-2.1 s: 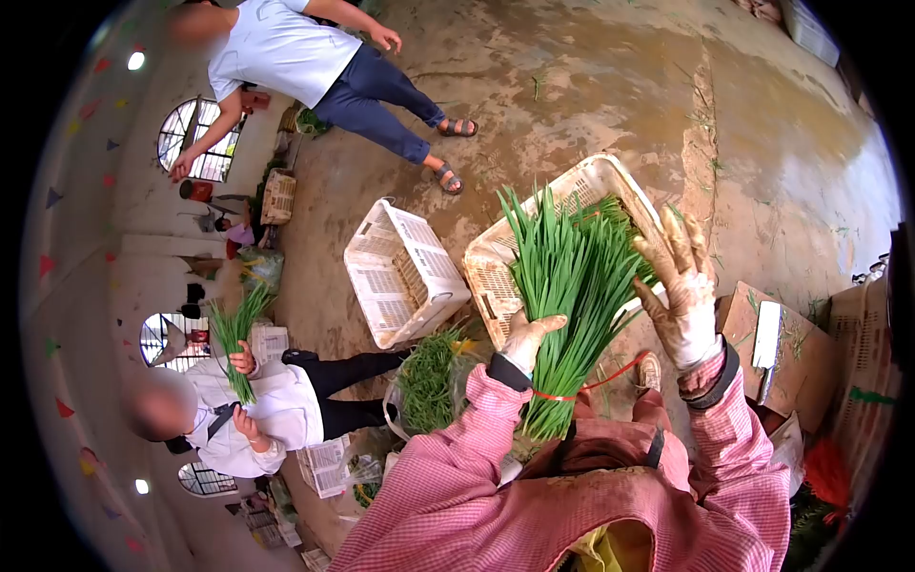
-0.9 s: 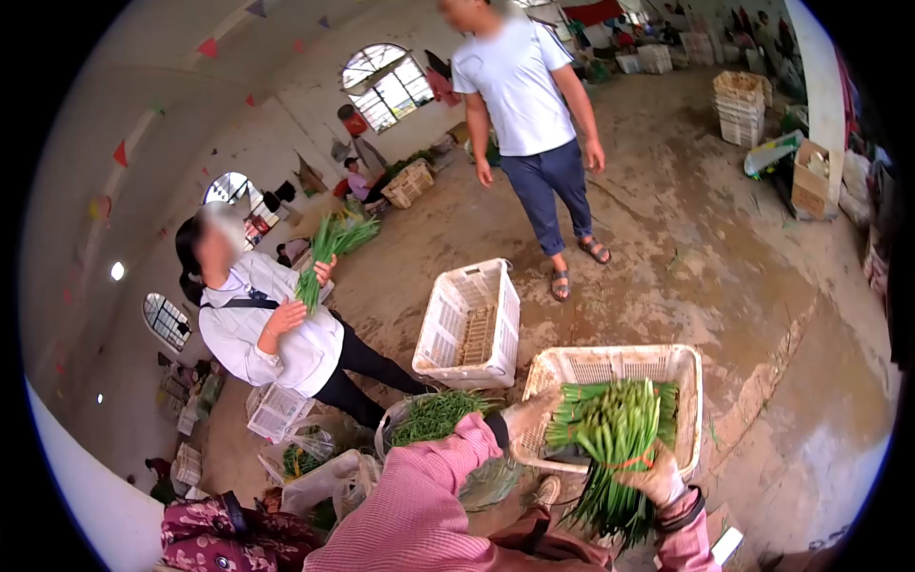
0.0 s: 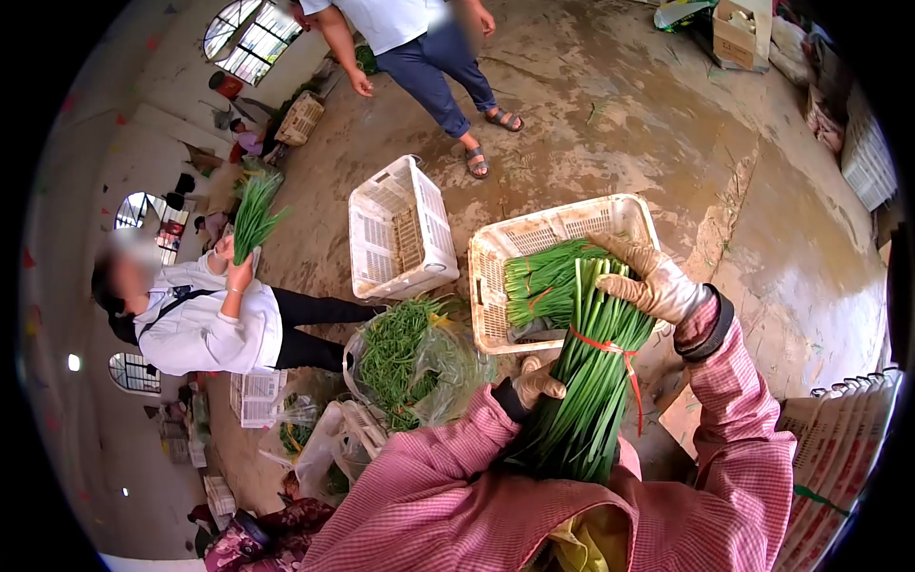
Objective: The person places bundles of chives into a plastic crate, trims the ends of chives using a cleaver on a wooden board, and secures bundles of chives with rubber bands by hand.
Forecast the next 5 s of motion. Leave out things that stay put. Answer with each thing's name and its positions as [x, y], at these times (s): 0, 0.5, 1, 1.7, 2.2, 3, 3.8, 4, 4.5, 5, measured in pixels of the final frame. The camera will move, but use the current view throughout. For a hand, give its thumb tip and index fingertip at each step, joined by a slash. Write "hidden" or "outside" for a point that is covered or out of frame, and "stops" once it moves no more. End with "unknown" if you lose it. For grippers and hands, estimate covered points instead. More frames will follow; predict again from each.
chive bundle with red tie: [592, 372] [582, 323] [555, 298] [560, 322] [560, 319] [556, 324] [560, 317] stops
left hand: [562, 393]/[597, 361] [586, 375]/[573, 319] [485, 332]/[490, 336] [516, 315]/[524, 323] [530, 328]/[527, 300] [549, 322]/[556, 309] [554, 293]/[546, 277] [563, 300]/[556, 282] [563, 307]/[562, 289] [553, 299]/[553, 282]
right hand: [619, 270]/[609, 216] [571, 325]/[587, 288] [550, 306]/[537, 289] [538, 319]/[530, 311] [537, 320]/[529, 311] [573, 318]/[583, 317] [595, 274]/[594, 272] [587, 281]/[586, 277] [567, 278]/[565, 272] [651, 281]/[652, 280]

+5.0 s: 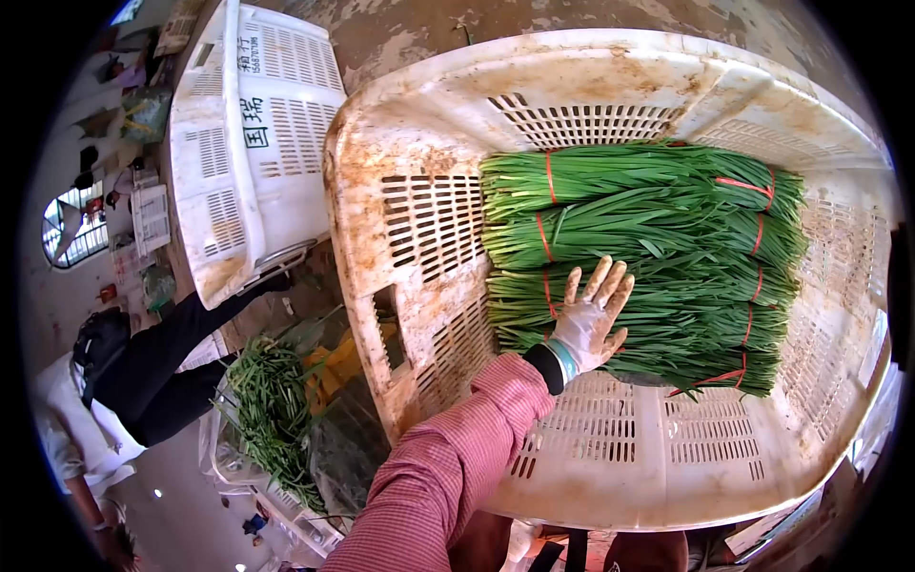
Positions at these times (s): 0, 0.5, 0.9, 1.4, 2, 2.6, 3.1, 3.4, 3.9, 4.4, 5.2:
chive bundle with red tie: [629, 363] [629, 363] [617, 339] [614, 350] [614, 350] [614, 350] [614, 350] [614, 350] hidden hidden hidden
left hand: [624, 328]/[628, 275] [566, 318]/[578, 260] [568, 305]/[582, 260] [566, 305]/[581, 261] [567, 308]/[596, 264] [567, 310]/[596, 263] [618, 346]/[619, 285] [640, 535]/[656, 496] [556, 540]/[569, 523] outside outside
right hand: [852, 433]/[853, 423] [566, 347]/[560, 351] [571, 325]/[560, 330] [706, 293]/[697, 279] [698, 243]/[695, 247] [770, 482]/[752, 491] outside outside outside outside outside

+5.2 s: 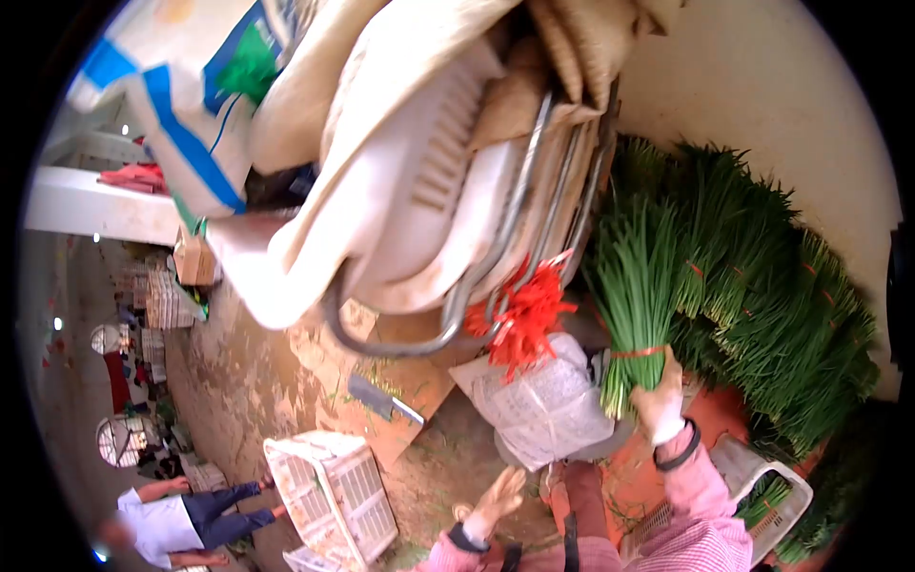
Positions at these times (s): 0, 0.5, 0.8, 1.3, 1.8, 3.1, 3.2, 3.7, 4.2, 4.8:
chive bundle with red tie: [636, 307] [407, 532] [346, 542] [312, 539] [309, 512] [360, 437] [360, 442] [362, 443] [362, 440] [343, 463]
steel cleaver: [376, 398] [376, 398] [376, 398] [376, 398] [376, 398] [366, 393] [365, 394] [353, 405] [374, 400] [348, 385]
left hand: [520, 498]/[511, 468] [407, 561]/[417, 537] [349, 567]/[355, 547] [318, 564]/[320, 546] [316, 540]/[315, 523] [387, 428]/[348, 412] [389, 425]/[353, 405] [384, 420]/[362, 404] [385, 418]/[363, 403] [341, 453]/[325, 437]
right hand: [639, 388]/[671, 345] [417, 545]/[403, 522] [343, 543]/[334, 530] [267, 466]/[259, 467] [274, 494]/[272, 487] [405, 398]/[392, 395] [394, 407]/[393, 401] [395, 422]/[391, 414] [411, 410]/[414, 409] [348, 479]/[358, 445]

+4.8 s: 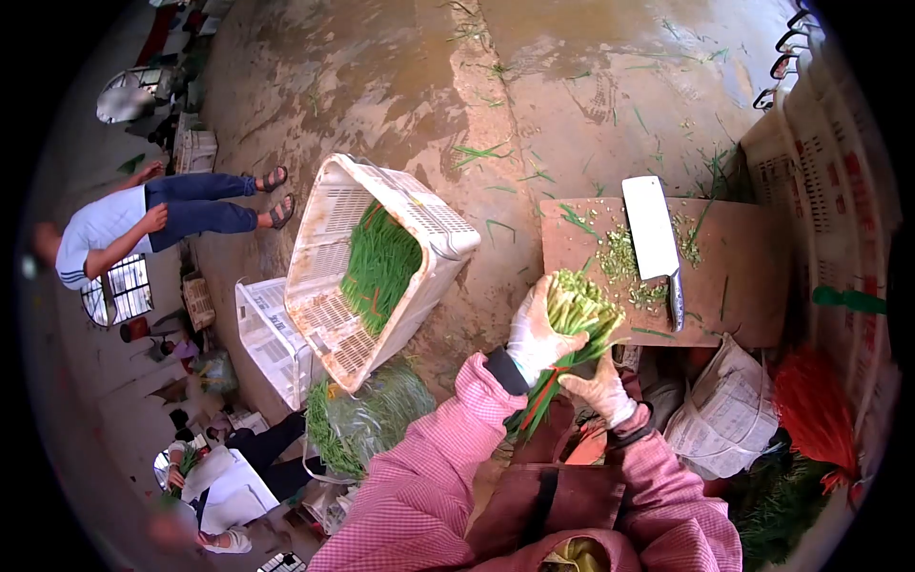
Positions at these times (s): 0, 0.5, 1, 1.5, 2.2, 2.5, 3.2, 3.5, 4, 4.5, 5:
chive bundle with red tie: [560, 343] outside outside outside outside outside [291, 571] outside outside outside [226, 512]
left hand: [587, 340]/[550, 275] outside outside outside outside/[278, 569] outside outside/[299, 563] outside/[293, 568] outside/[286, 571] outside [234, 531]/[232, 490]
right hand: [560, 380]/[592, 327] outside/[348, 552] outside unknown

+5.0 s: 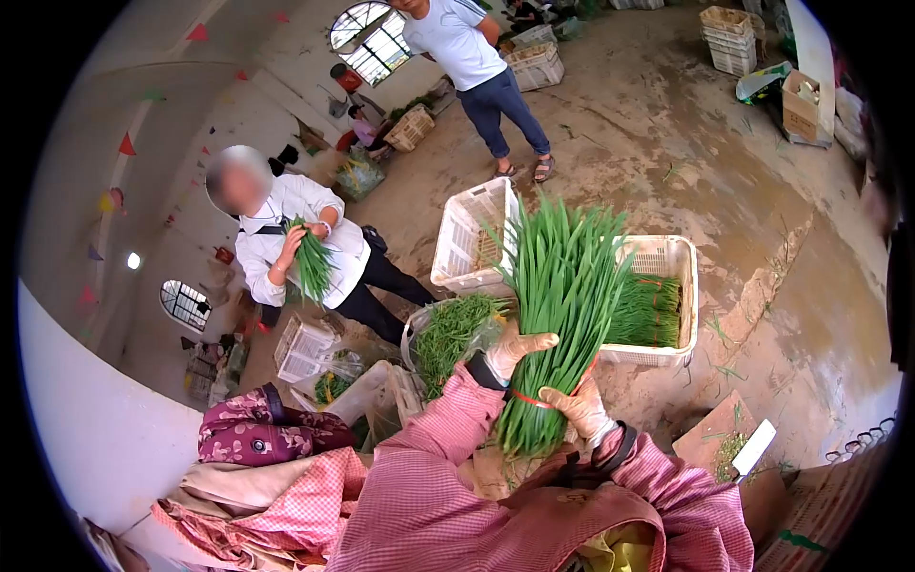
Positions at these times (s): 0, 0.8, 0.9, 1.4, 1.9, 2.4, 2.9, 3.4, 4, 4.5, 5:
chive bundle with red tie: [558, 326] [627, 443] [628, 447] [630, 445] [615, 438] [611, 437] [606, 434] [611, 446] [606, 446] [608, 448] [615, 445]
left hand: [546, 342]/[551, 316] [575, 484]/[602, 421] [571, 483]/[601, 422] [582, 484]/[610, 433] [581, 458]/[595, 424] [573, 458]/[586, 431] [572, 451]/[582, 434] [586, 456]/[598, 433] [580, 472]/[595, 436] [587, 464]/[595, 432] [603, 454]/[611, 435]
right hand: [545, 392]/[554, 356] [798, 409]/[801, 393] [779, 411]/[776, 400] [772, 370]/[765, 361] [789, 394]/[798, 372] [700, 468]/[709, 460] [727, 439]/[722, 445] [703, 404]/[691, 389] [742, 370]/[732, 372] [742, 387]/[735, 388] [646, 438]/[663, 419]

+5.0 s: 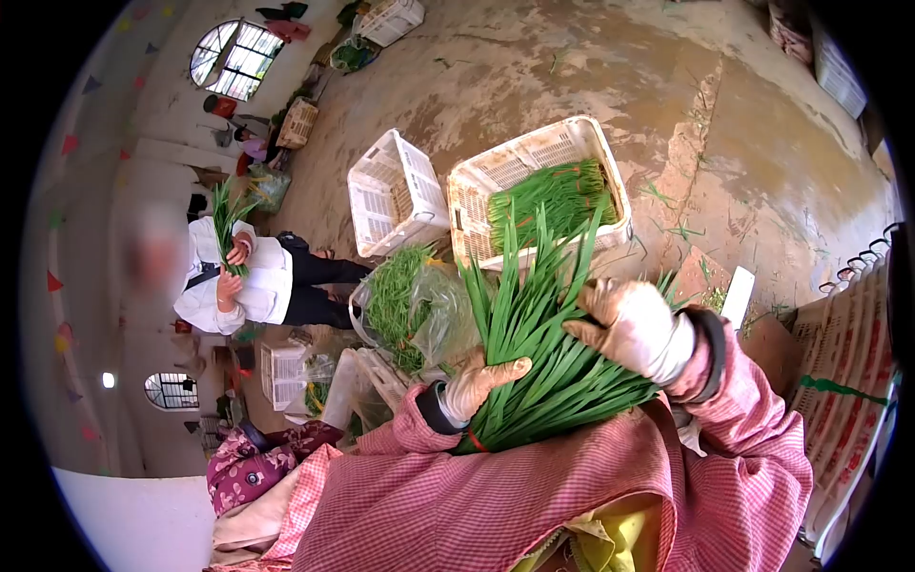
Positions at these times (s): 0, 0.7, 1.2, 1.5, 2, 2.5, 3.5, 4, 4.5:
chive bundle with red tie: [543, 350] [550, 356] [531, 350] [533, 350] [585, 362] [546, 334] [564, 345] [543, 331] [544, 237]
left hand: [528, 365]/[538, 339] [524, 371]/[527, 339] [507, 369]/[506, 337] [502, 365]/[504, 337] [560, 429]/[536, 314] [519, 346]/[522, 320] [536, 369]/[537, 322] [513, 337]/[515, 302] [497, 281]/[482, 211]
right hand: [572, 332]/[586, 304] [595, 364]/[577, 326] [579, 345]/[593, 305] [687, 274]/[693, 245] [706, 220]/[704, 194] [617, 378]/[612, 359] [670, 213]/[666, 220] [726, 242]/[741, 199] [526, 319]/[517, 292]

